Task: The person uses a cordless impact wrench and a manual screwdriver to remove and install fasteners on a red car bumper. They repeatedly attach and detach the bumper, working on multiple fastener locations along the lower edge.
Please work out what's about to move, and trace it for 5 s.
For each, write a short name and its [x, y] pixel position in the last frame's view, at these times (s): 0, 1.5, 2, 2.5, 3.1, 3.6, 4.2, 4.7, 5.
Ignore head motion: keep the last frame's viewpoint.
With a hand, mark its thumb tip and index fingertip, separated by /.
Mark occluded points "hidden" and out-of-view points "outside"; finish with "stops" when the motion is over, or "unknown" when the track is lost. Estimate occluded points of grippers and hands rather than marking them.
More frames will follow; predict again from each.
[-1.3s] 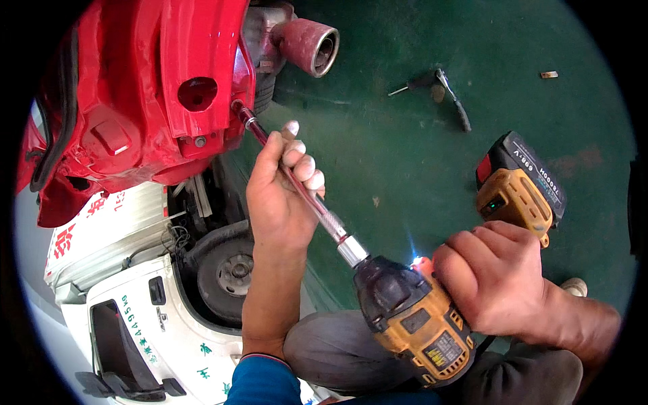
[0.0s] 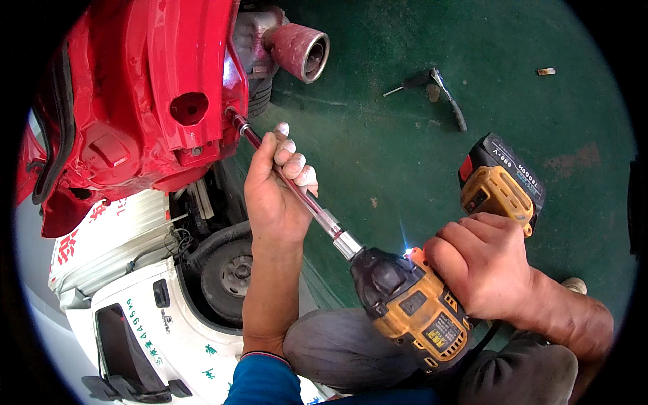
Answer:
yellow and black cordless impact wrench with extension bar: [407, 302] [395, 296] [407, 265] [441, 317] [413, 301] [332, 350] [268, 352] [265, 348] [264, 343]
left hand: [264, 135]/[280, 127] [262, 133]/[276, 127] [233, 118]/[252, 112] [240, 176]/[261, 167] [207, 161]/[220, 152] [204, 170]/[205, 154] [200, 174]/[196, 160] stops
right hand: [438, 264]/[448, 257] [434, 264]/[443, 256] [440, 257]/[431, 221] [464, 293]/[453, 264] [423, 280]/[402, 237] [394, 306]/[369, 267] [357, 332]/[368, 308] stops

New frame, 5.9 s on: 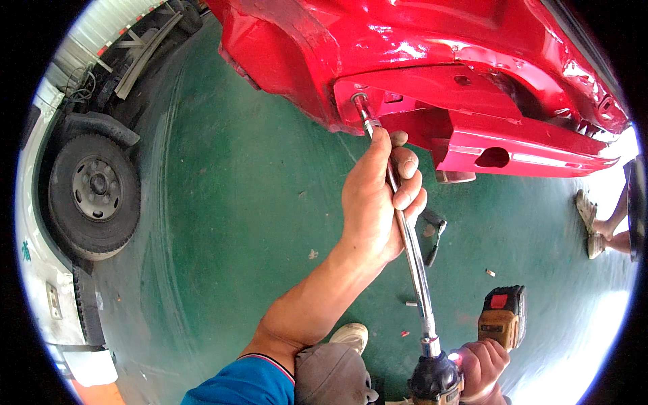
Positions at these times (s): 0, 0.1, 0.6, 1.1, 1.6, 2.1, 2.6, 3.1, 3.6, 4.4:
yellow and black cordless impact wrench with extension bar: [437, 383] [434, 382] [431, 387] [430, 387] [432, 391] [455, 384] [514, 384] hidden hidden hidden
left hand: [371, 133]/[403, 140] [371, 132]/[403, 140] [373, 131]/[408, 133] [372, 129]/[407, 131] [365, 127]/[403, 131] [361, 157]/[391, 170] [415, 259]/[425, 276] [595, 289]/[594, 311] unknown
right hand: [458, 362]/[463, 350] [456, 362]/[461, 351] [454, 362]/[459, 351] [461, 356]/[464, 343] [451, 358]/[460, 342] [461, 358]/[469, 339] [504, 396]/[507, 376] unknown

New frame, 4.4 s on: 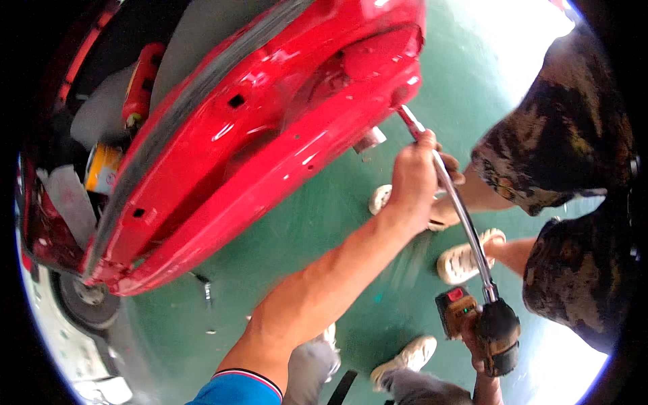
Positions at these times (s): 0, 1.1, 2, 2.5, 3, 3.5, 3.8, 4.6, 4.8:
yellow and black cordless impact wrench with extension bar: [496, 332] [493, 331] [504, 322] [491, 322] [495, 321] [497, 320] [498, 320] [488, 304] [488, 307]
left hand: [426, 132]/[440, 149] [462, 158]/[467, 151] [475, 169]/[487, 176] [472, 168]/[484, 182] [475, 164]/[483, 178] [478, 167]/[486, 178] [479, 168]/[487, 179] [452, 164]/[460, 171] [459, 172]/[466, 179]
right hand: [460, 333]/[470, 314] [460, 320]/[478, 290] [479, 307]/[496, 281] [466, 302]/[473, 290] [469, 299]/[473, 294] [473, 298]/[478, 292] [474, 298]/[479, 292] [462, 284]/[468, 279] [461, 286]/[472, 275]

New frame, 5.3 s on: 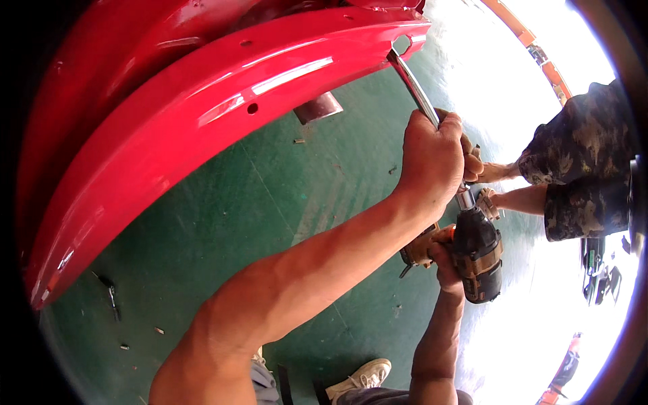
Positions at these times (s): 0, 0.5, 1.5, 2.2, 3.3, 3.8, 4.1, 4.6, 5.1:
yellow and black cordless impact wrench with extension bar: [477, 253] [480, 254] [483, 249] [484, 247] [480, 247] [490, 237] [454, 245] [450, 315] [404, 256]
left hand: [458, 115]/[459, 124] [463, 124]/[465, 132] [463, 119]/[464, 128] [463, 115]/[465, 125] [457, 112]/[458, 120] [458, 100]/[465, 119] [447, 112]/[452, 128] [467, 218]/[466, 234] [419, 151]/[418, 164]
right hand: [434, 248]/[442, 240] [436, 246]/[452, 228] [444, 240]/[447, 233] [442, 241]/[450, 226] [436, 239]/[441, 228] [441, 243]/[459, 209] [432, 258]/[420, 231] [418, 304]/[427, 283] [394, 274]/[402, 244]

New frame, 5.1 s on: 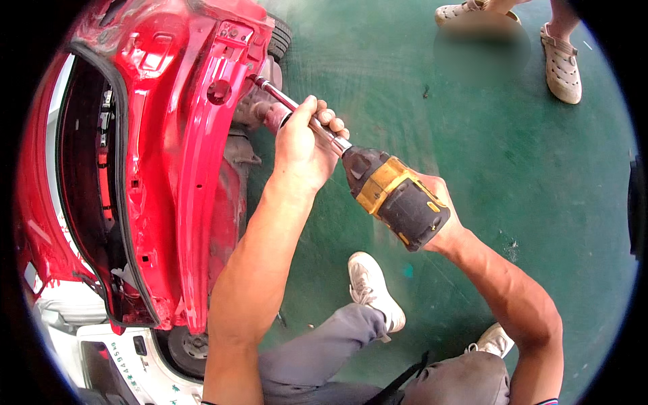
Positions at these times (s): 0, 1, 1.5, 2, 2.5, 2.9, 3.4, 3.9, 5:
yellow and black cordless impact wrench with extension bar: [390, 190] [384, 139] [372, 137] [377, 139] [372, 145] [371, 148] [366, 151] [395, 161] [401, 80]
left hand: [312, 95]/[323, 103] [287, 63]/[290, 63] [290, 64]/[292, 64] [294, 66]/[297, 64] [288, 68]/[291, 68] [287, 67]/[290, 65] [288, 69]/[291, 71] [302, 68]/[310, 70] [293, 18]/[294, 19]
right hand: [381, 216]/[381, 179] [419, 132]/[405, 105] [412, 134]/[399, 109] [410, 137]/[401, 114] [407, 140]/[394, 114] [405, 151]/[392, 121] [400, 154]/[384, 120] [419, 160]/[409, 125] [403, 110]/[393, 78]

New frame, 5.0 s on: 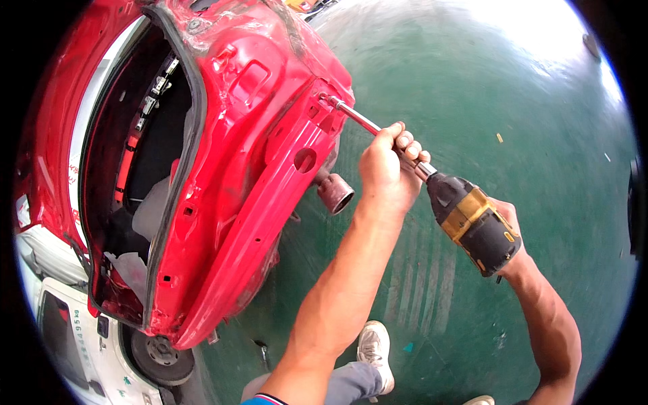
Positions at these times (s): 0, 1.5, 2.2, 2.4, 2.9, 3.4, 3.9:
yellow and black cordless impact wrench with extension bar: [468, 218] [455, 207] [453, 200] [448, 202] [448, 207] [483, 209] [526, 272]
left hand: [398, 123]/[400, 125] [386, 110]/[390, 112] [383, 116]/[388, 119] [381, 118]/[386, 122] [382, 121]/[386, 127] [403, 123]/[408, 130] [486, 265]/[482, 263]
right hand: [461, 240]/[461, 211] [467, 222]/[479, 204] [468, 219]/[473, 198] [469, 217]/[472, 195] [470, 221]/[459, 185] [485, 244]/[485, 213] [503, 302]/[505, 280]

